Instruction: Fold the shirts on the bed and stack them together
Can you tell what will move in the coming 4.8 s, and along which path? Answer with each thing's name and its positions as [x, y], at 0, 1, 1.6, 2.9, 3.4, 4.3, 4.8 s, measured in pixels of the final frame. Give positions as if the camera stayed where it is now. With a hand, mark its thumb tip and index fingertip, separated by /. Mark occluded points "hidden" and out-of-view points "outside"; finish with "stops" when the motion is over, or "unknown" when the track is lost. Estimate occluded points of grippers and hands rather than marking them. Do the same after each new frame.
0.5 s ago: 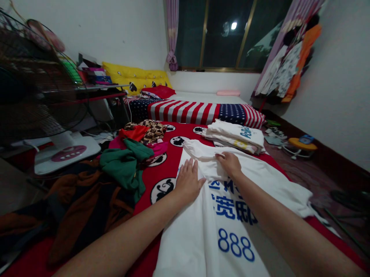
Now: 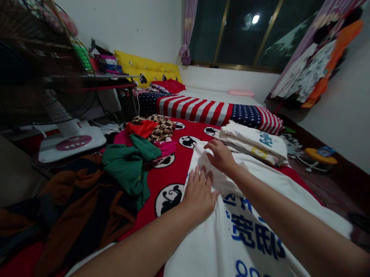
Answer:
white T-shirt with blue print: [234, 212] [230, 201] [234, 209] [239, 230] [228, 237] [229, 238] [232, 249]
left hand: [220, 190]/[211, 171] [220, 190]/[211, 171] [219, 190]/[210, 172] [224, 198]/[225, 187] [216, 182]/[212, 163] [221, 196]/[222, 191] [229, 168]/[222, 161]
right hand: [211, 152]/[206, 148] [214, 129]/[211, 131] [214, 161]/[211, 153] [344, 182]/[345, 189] [229, 192]/[227, 170] outside outside

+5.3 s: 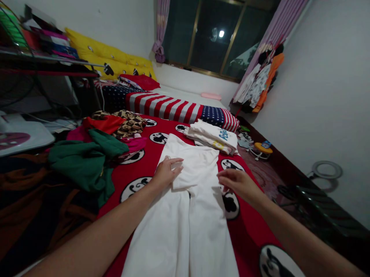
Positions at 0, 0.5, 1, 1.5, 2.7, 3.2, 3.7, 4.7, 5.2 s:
white T-shirt with blue print: [186, 200] [191, 194] [190, 197] [188, 201] [195, 174] [194, 177] [192, 205] [193, 199] [192, 200]
right hand: [219, 181]/[218, 180] [215, 149]/[215, 151] [207, 150]/[210, 144] [199, 171]/[199, 160] unknown

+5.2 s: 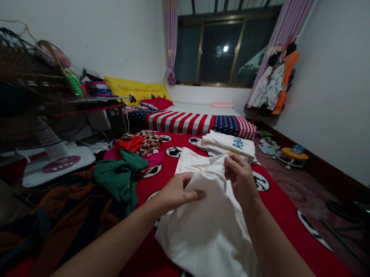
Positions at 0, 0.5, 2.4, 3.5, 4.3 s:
left hand: [205, 195]/[207, 183] [193, 187]/[200, 176] [185, 184]/[178, 169] [197, 203]/[195, 173] [200, 204]/[198, 185]
right hand: [224, 157]/[224, 160] [212, 173]/[213, 174] [232, 168]/[230, 172] [205, 193]/[209, 192] [207, 190]/[207, 188]

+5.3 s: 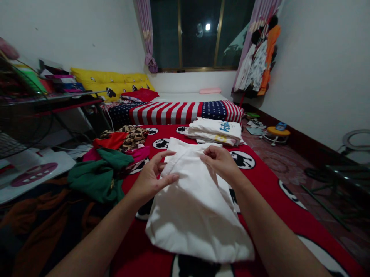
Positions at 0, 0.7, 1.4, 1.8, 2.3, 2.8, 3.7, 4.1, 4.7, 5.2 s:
white T-shirt with blue print: [195, 200] [195, 196] [196, 195] [196, 193] [194, 186] [196, 185] [195, 176] [193, 182] [193, 187] [194, 186]
left hand: [180, 175]/[175, 155] [175, 167]/[169, 151] [175, 164]/[168, 164] [174, 160]/[169, 154] [171, 149]/[166, 145] [176, 167]/[175, 155] [171, 174]/[170, 162] [165, 192]/[165, 174] [156, 215]/[163, 182] [158, 212]/[162, 196]
right hand: [201, 157]/[203, 160] [207, 168]/[206, 169] [216, 164]/[215, 162] [220, 169]/[218, 164] [218, 154]/[221, 149] [216, 152]/[212, 145] [230, 185]/[229, 180] [226, 209]/[227, 199] [237, 223]/[237, 218] [240, 223]/[240, 221]

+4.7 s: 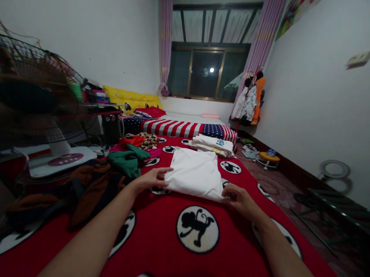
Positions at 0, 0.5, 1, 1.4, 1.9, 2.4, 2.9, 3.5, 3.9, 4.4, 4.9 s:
white T-shirt with blue print: [195, 174] [196, 173] [195, 201] [195, 202] [193, 201] [194, 201] [195, 195] [192, 199] [194, 204] [190, 196] [188, 194]
left hand: [170, 186]/[173, 171] [171, 185]/[172, 180] [164, 208]/[163, 208] [177, 164]/[172, 158] [171, 157]/[171, 156] [177, 160]/[175, 152] [191, 181]/[188, 170] [186, 191]/[186, 182] [170, 163]/[168, 163] [171, 164]/[173, 161] [172, 163]/[170, 157]
right hand: [224, 201]/[224, 198] [225, 199]/[226, 199] [236, 223]/[236, 226] [219, 168]/[220, 168] [212, 161]/[213, 163] [210, 163]/[213, 162] [201, 173]/[207, 167] [196, 198]/[198, 182] [193, 175]/[192, 174] [175, 158]/[175, 156] [172, 152]/[174, 153]

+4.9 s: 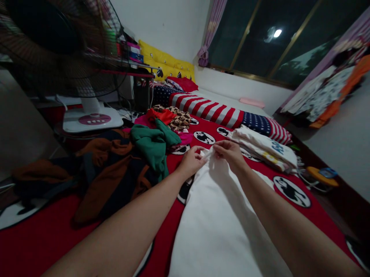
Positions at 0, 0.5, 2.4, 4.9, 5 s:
white T-shirt with blue print: [225, 215] [220, 225] [271, 148] [268, 142] [263, 139]
left hand: [207, 160]/[205, 151] [206, 157]/[212, 152] [194, 146]/[195, 143] [206, 168]/[211, 163] [206, 169]/[211, 166]
right hand: [213, 146]/[214, 147] [214, 153]/[214, 148] [342, 127]/[325, 146] [291, 143]/[289, 143] [272, 138]/[273, 136]

